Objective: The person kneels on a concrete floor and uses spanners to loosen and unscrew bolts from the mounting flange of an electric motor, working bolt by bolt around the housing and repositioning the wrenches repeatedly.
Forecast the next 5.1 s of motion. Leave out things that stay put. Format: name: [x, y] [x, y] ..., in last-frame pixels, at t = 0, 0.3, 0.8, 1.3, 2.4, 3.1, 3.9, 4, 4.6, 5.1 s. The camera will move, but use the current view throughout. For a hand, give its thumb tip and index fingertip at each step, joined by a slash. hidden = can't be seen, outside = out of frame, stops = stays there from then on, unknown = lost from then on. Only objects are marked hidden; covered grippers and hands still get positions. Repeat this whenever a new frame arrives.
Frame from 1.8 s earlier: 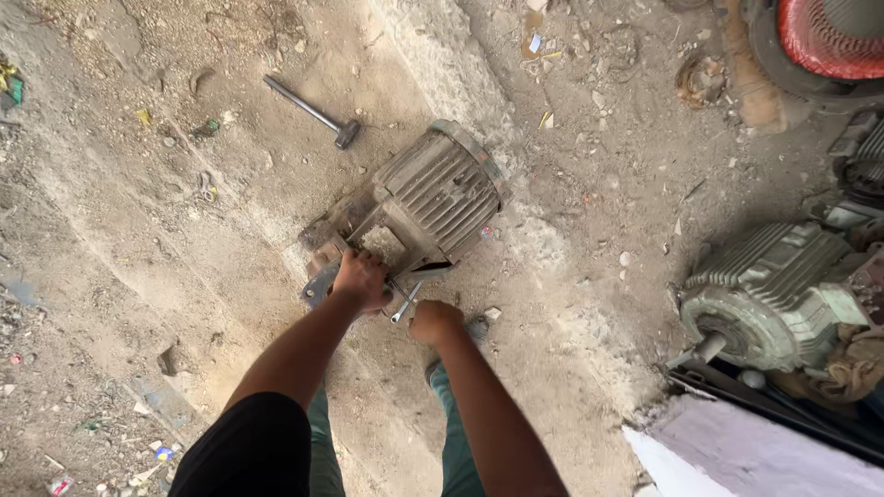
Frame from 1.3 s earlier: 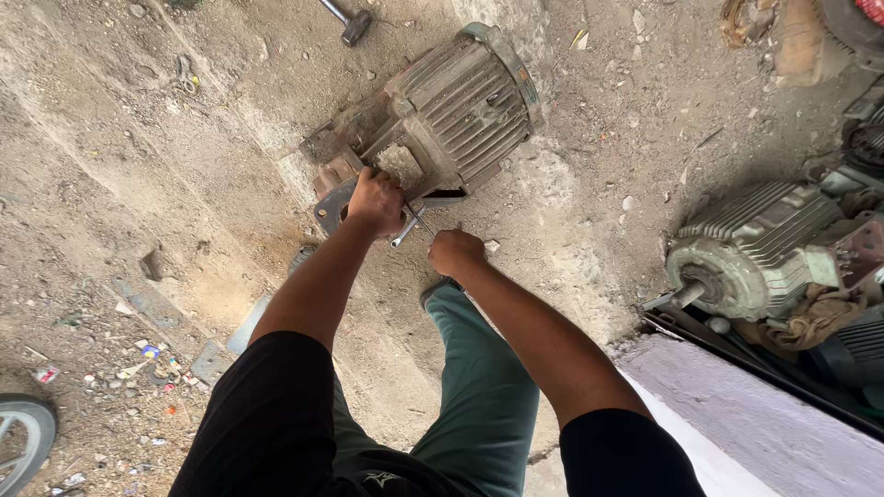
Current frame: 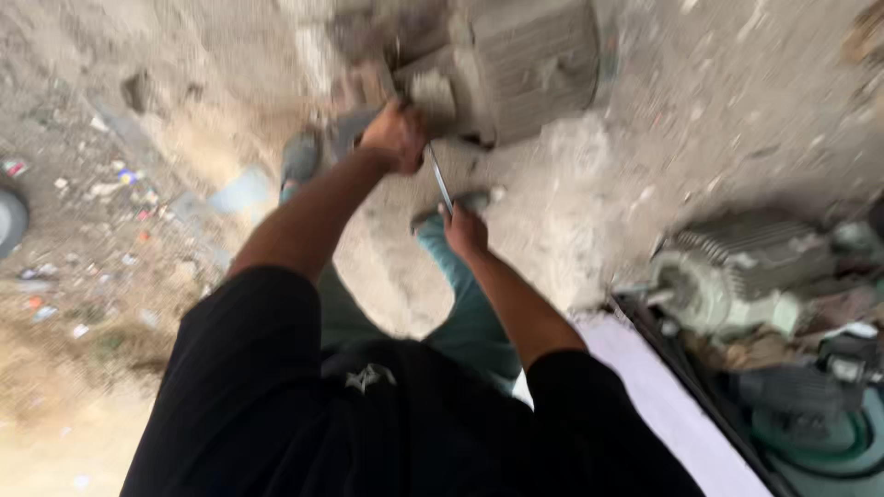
long metal ring spanner: [442, 186] [437, 172] [434, 158] [437, 156] [471, 167] [464, 156] [459, 127] [463, 140] [439, 153] [451, 155]
left hand: [413, 148]/[417, 133] [407, 151]/[412, 132] [411, 147]/[407, 128] [414, 147]/[409, 121] [414, 140]/[428, 101] [403, 164]/[432, 118] [408, 169]/[419, 119] [409, 168]/[416, 118] [401, 161]/[423, 109] [395, 163]/[420, 106]
right hand: [438, 202]/[447, 205] [432, 184]/[449, 175] [426, 152]/[435, 159] [432, 151]/[437, 163] [463, 172]/[468, 160] [451, 166]/[453, 157] [461, 141]/[458, 129] [463, 155]/[461, 145] [440, 165]/[447, 155] [436, 149]/[444, 165]

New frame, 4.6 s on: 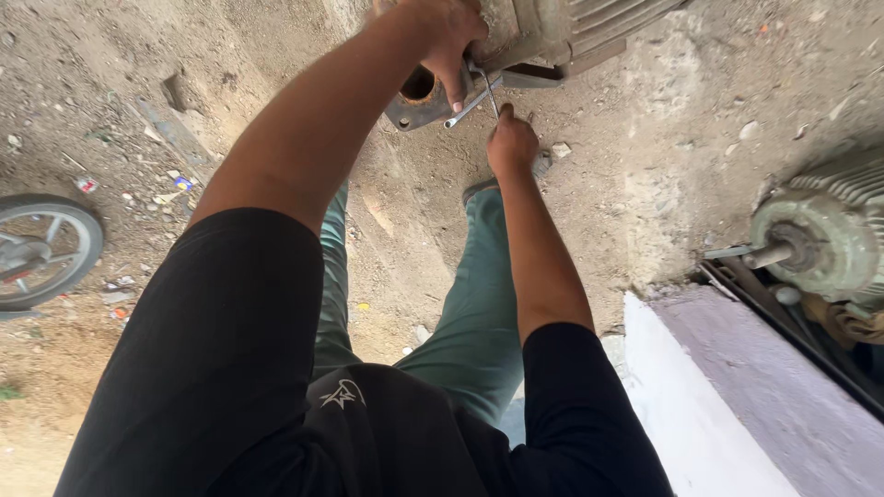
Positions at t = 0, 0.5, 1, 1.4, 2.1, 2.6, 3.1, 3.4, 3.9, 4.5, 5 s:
long metal ring spanner: [493, 104] [508, 102] [543, 93] [528, 53] [514, 52] [507, 73] [493, 114] [528, 106] [530, 75] [492, 88] [499, 120]
left hand: [452, 110]/[472, 44] [444, 112]/[468, 41] [456, 108]/[487, 19] [475, 117]/[496, 48] [477, 118]/[496, 66] [474, 118]/[491, 75] [465, 110]/[481, 58] [465, 108]/[486, 39] [463, 104]/[491, 29] [462, 92]/[491, 58] [463, 105]/[480, 60]
right hand: [495, 117]/[503, 104] [490, 95]/[500, 115] [524, 96]/[524, 86] [500, 92]/[503, 77] [529, 86]/[520, 65] [489, 112]/[466, 75] [490, 134]/[495, 131] [514, 120]/[519, 122] [521, 98]/[521, 93] [481, 127]/[480, 113] [501, 155]/[508, 132]

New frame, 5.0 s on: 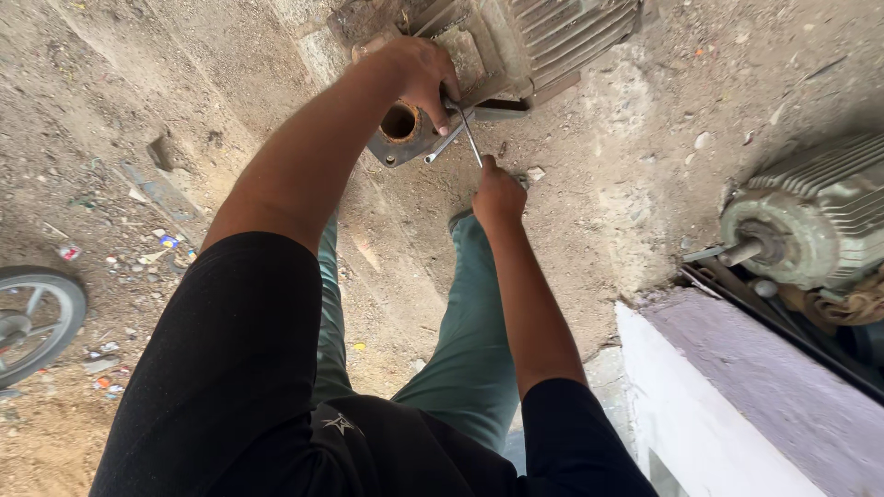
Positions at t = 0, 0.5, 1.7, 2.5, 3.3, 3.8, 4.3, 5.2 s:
long metal ring spanner: [475, 150] [473, 129] [481, 143] [464, 140] [508, 135] [801, 309] [804, 350] hidden
left hand: [441, 140]/[452, 100] [434, 140]/[454, 71] [441, 138]/[453, 93] [435, 138]/[444, 100] [450, 129]/[444, 80] [449, 118]/[432, 77] unknown
right hand: [480, 182]/[485, 160] [468, 148]/[476, 141] [491, 170]/[494, 149] [458, 143]/[468, 143] [494, 141]/[484, 149] outside/[873, 300] outside/[864, 360] [793, 231]/[774, 187]

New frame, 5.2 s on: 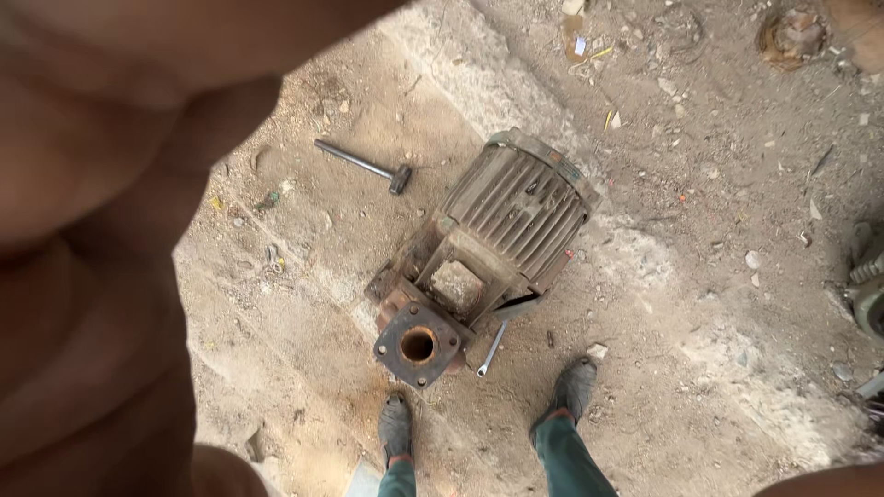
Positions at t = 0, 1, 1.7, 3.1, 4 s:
long metal ring spanner: hidden [546, 359] [497, 330] [500, 348] [521, 328]
left hand: [323, 177]/[289, 96] [449, 346]/[444, 299] [461, 363]/[462, 315] [476, 361]/[461, 318] [453, 296]/[458, 283]
right hand: [764, 300]/[721, 269] [545, 370]/[535, 344] [490, 353]/[490, 350] [514, 362]/[510, 341] [508, 338]/[509, 343]

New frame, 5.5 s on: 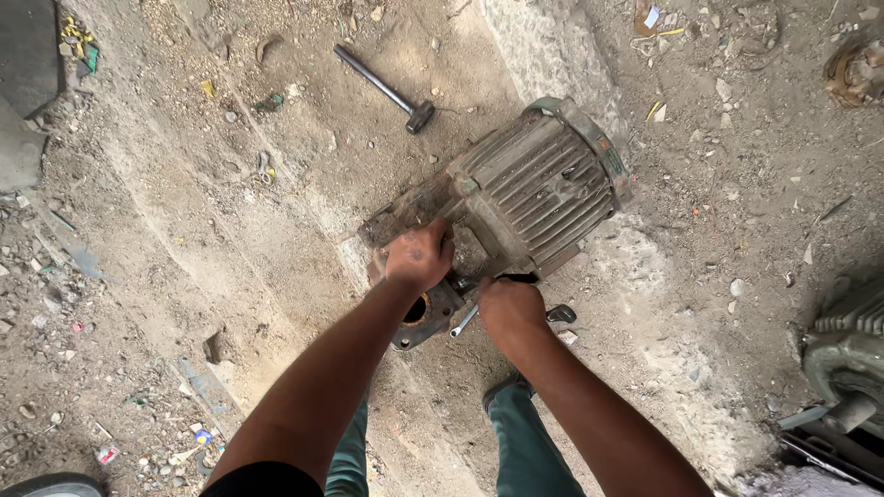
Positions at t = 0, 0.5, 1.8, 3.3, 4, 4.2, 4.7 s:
long metal ring spanner: [514, 301] [497, 306] [506, 286] [517, 302] [498, 310] [492, 307] [528, 298]
left hand: [450, 243]/[445, 235] [456, 242]/[448, 235] [429, 246]/[400, 257] [426, 249]/[409, 261] [432, 246]/[408, 259] [429, 247]/[413, 257] [427, 251]/[410, 258]
right hand: [499, 307]/[496, 293] [482, 317]/[481, 313] [491, 296]/[492, 297] [502, 301]/[498, 294] [499, 326]/[504, 317] [493, 311]/[499, 307] [506, 298]/[505, 290]

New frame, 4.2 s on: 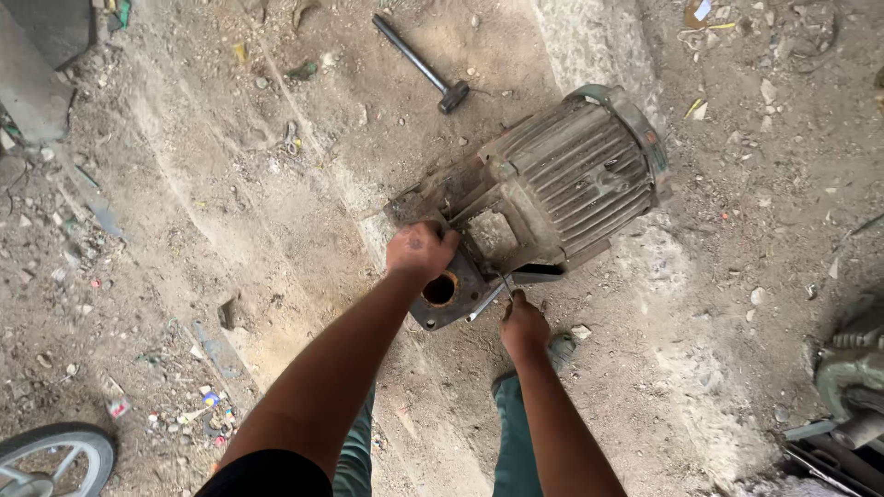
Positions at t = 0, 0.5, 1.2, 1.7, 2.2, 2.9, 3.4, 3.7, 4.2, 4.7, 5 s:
long metal ring spanner: [511, 295] [551, 288] [517, 298] [546, 292] [532, 272] [529, 293] [546, 294] [531, 285] [510, 294] [555, 300] [539, 272]
left hand: [457, 229]/[438, 238] [454, 234]/[434, 239] [461, 230]/[439, 240] [459, 232]/[443, 241] [459, 235]/[448, 245] [457, 234]/[439, 242] [453, 236]/[442, 251] [446, 248]/[432, 254] [451, 239]/[442, 245] [457, 231]/[441, 243] [457, 230]/[437, 240]
right hand: [512, 299]/[518, 296] [529, 287]/[528, 279] [520, 320]/[527, 304] [550, 305]/[558, 298] [513, 280]/[515, 277] [520, 324]/[534, 305] [533, 291]/[530, 294] [517, 291]/[519, 295] [515, 319]/[521, 302] [541, 301]/[546, 301] [523, 274]/[522, 276]

